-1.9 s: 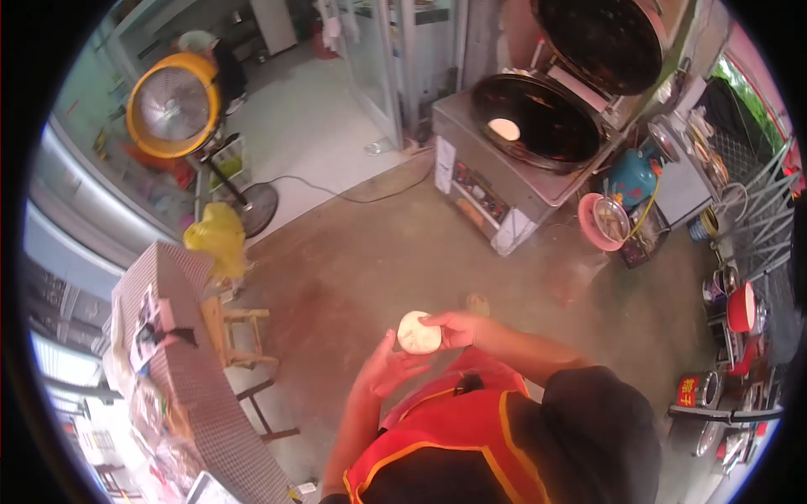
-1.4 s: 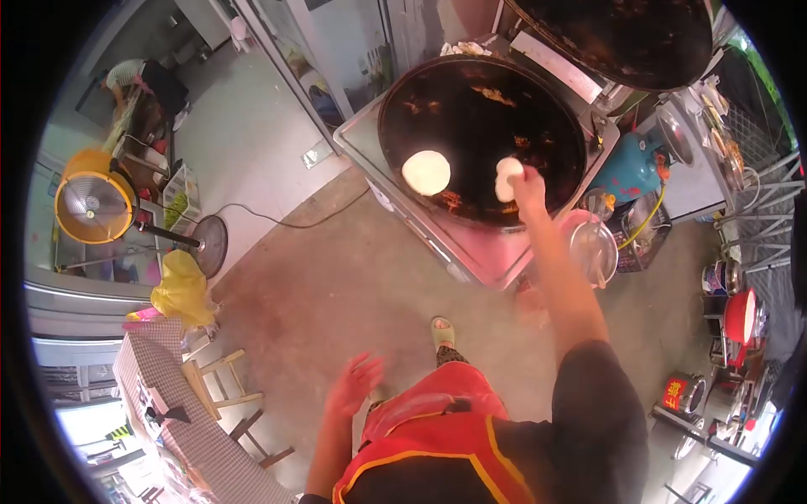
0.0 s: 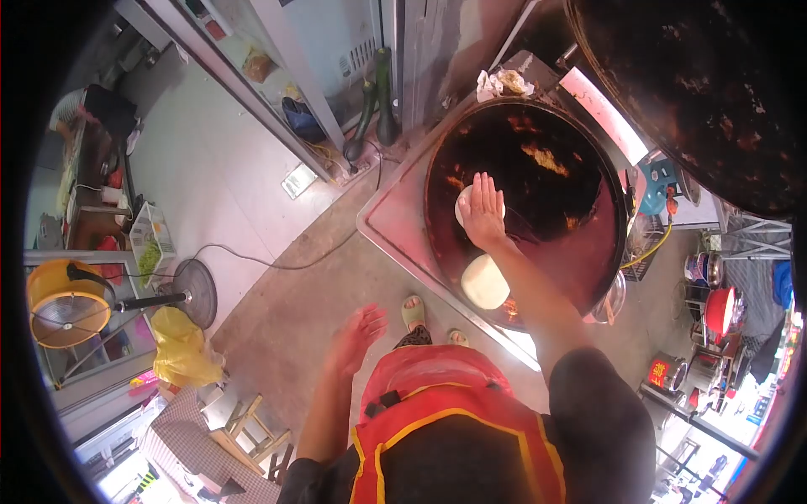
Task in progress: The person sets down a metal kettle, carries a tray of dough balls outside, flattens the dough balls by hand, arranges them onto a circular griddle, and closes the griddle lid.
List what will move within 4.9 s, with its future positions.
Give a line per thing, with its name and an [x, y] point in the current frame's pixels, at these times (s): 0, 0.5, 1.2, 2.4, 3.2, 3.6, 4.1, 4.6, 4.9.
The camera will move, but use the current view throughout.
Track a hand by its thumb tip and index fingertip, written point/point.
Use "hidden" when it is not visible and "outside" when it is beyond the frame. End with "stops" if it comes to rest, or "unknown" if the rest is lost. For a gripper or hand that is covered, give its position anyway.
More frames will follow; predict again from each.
round white dough ball: [473, 207] [472, 212] [462, 241] hidden hidden hidden hidden hidden [467, 233]
left hand: [356, 312]/[373, 308] [358, 316]/[375, 311] [384, 371]/[397, 360] outside/[419, 502] outside outside outside outside outside
right hand: [462, 202]/[479, 175] [465, 214]/[474, 185] [454, 248]/[443, 222] [370, 439]/[355, 438] outside outside outside outside outside

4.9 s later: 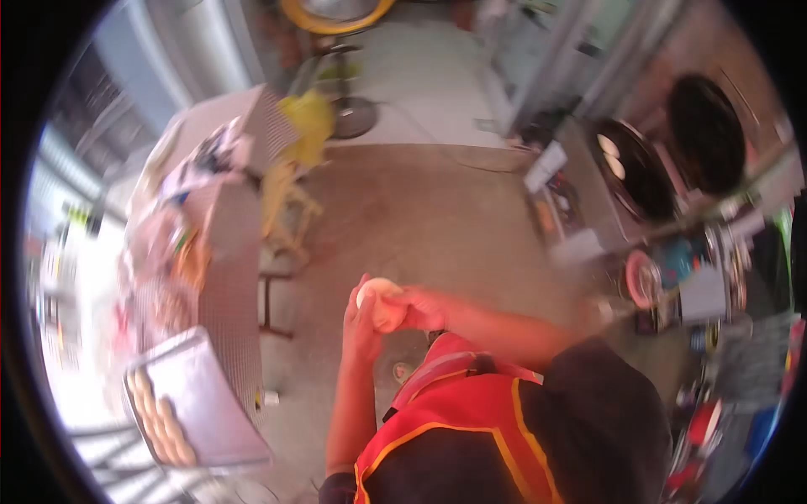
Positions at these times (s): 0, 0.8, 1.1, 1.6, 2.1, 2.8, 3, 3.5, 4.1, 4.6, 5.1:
round white dough ball: [381, 304] [618, 149] [632, 165] [604, 122] [599, 119] stops
left hand: [366, 296]/[368, 284] [522, 182]/[515, 193] [508, 169]/[504, 182] [509, 129]/[506, 140] [514, 128]/[509, 139] [522, 129]/[516, 141] [522, 131]/[516, 144] [516, 151]/[510, 163] [475, 262]/[471, 266] [386, 437]/[382, 427] [294, 460]/[296, 451]
right hand: [385, 299]/[368, 301] [606, 173]/[601, 170] [627, 180]/[629, 183] [593, 147]/[598, 143] [585, 135]/[594, 130] [582, 137]/[590, 130] [577, 134]/[585, 128] [609, 130]/[606, 130] [484, 230]/[473, 227] [331, 360]/[321, 364] [225, 417]/[223, 409]

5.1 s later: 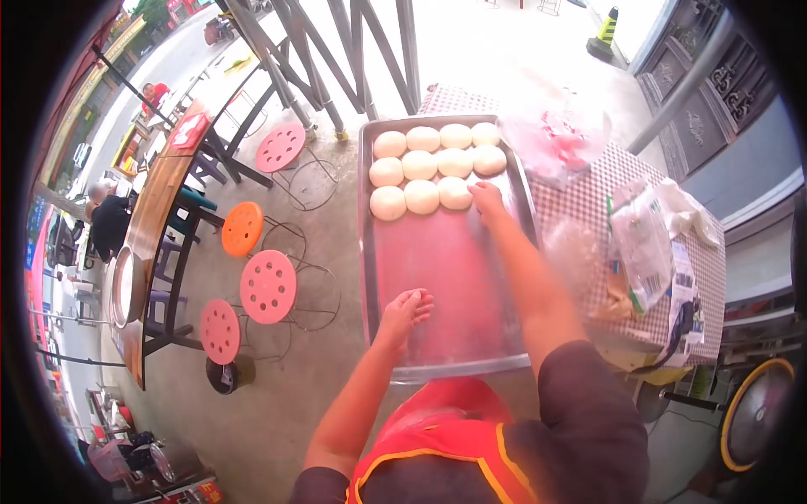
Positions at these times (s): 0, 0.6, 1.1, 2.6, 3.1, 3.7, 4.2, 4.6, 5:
round white dough ball: [455, 193] [453, 194] [408, 252] [485, 417] outside outside outside outside outside
round white dough ball: [421, 197] [421, 197] [421, 197] [517, 389] outside outside outside outside outside
left hand: [417, 292]/[425, 292] [431, 257]/[438, 262] [392, 252]/[424, 250] [475, 317]/[519, 343] [581, 443]/[569, 469] outside outside outside outside
right hand: [469, 187]/[477, 185] [456, 208]/[467, 195] [441, 218]/[446, 208] [505, 407]/[519, 395] [552, 500]/[558, 473] outside outside outside outside

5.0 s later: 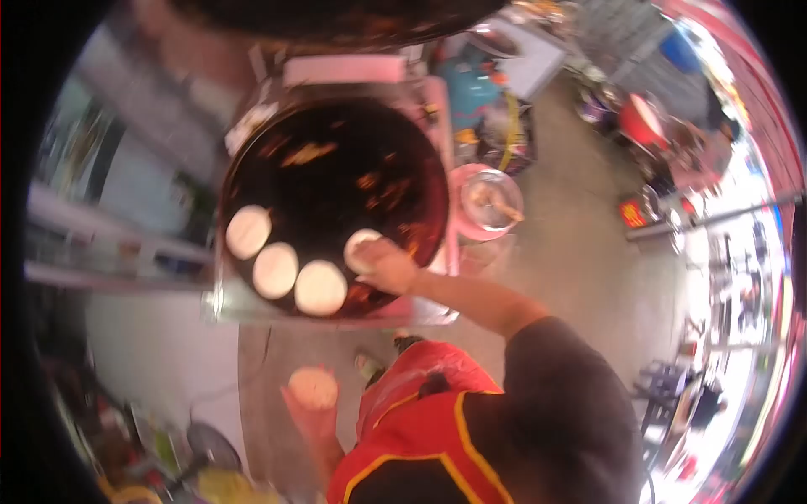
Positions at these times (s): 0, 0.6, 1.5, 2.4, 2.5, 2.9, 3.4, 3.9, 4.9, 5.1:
round white dough ball: [313, 388] [307, 402] [325, 410] [327, 403] [329, 390] [330, 374] [344, 376] [345, 364] [409, 249] [411, 250]
round white dough ball: [364, 251] [359, 265] [375, 266] [384, 292] [386, 292] [379, 298] stops
left hand: [282, 389]/[305, 369] [275, 414]/[295, 392] [291, 410]/[316, 388] [291, 402]/[319, 379] [291, 392]/[322, 368] [298, 369]/[321, 343] [308, 363]/[335, 341] [306, 353]/[339, 331] [326, 342]/[343, 332] [327, 346]/[346, 336]
right hand: [364, 279]/[354, 254] [345, 281]/[339, 254] [373, 270]/[367, 240] [392, 306]/[387, 275] [393, 304]/[390, 276] [358, 367]/[342, 357] [360, 372]/[347, 370] [361, 348]/[349, 317] [407, 245]/[401, 220] [391, 249]/[385, 220]

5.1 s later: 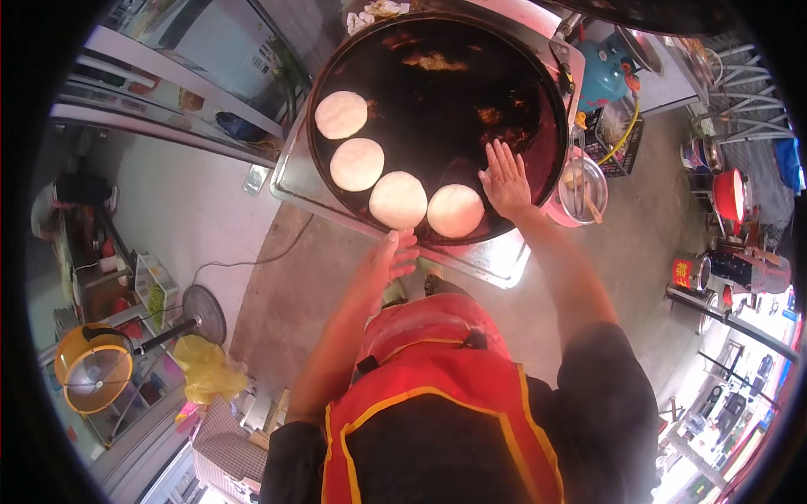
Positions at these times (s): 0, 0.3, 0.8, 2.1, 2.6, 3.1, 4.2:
left hand: [389, 233]/[408, 233] [391, 228]/[408, 228] [426, 230]/[428, 223] [388, 335]/[385, 319] [400, 458]/[395, 442] outside/[442, 502] outside/[432, 501]
right hand: [484, 172]/[492, 144] [485, 168]/[495, 140] [485, 179]/[487, 150] [489, 201]/[481, 183] [393, 384]/[383, 379] outside [418, 501]/[411, 495]

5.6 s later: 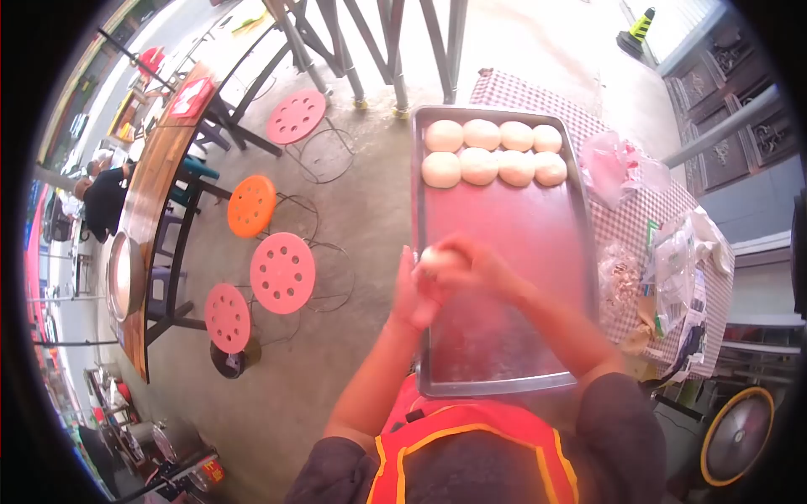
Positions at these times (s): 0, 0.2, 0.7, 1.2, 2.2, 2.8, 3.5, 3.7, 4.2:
round white dough ball: [439, 263] [445, 284] [445, 305] [445, 303] [592, 433] outside outside outside outside
round white dough ball: [550, 169] [550, 169] [544, 170] [540, 168] [621, 412] outside outside outside outside
left hand: [413, 254]/[440, 252] [417, 260]/[445, 259] [424, 284]/[449, 285] [423, 285]/[448, 285] [561, 339]/[559, 356] [613, 497]/[599, 499] outside outside outside
right hand: [446, 265]/[444, 242] [511, 206]/[517, 194] [556, 162]/[552, 163] [543, 153]/[544, 156] [596, 387]/[598, 359] outside outside outside outside

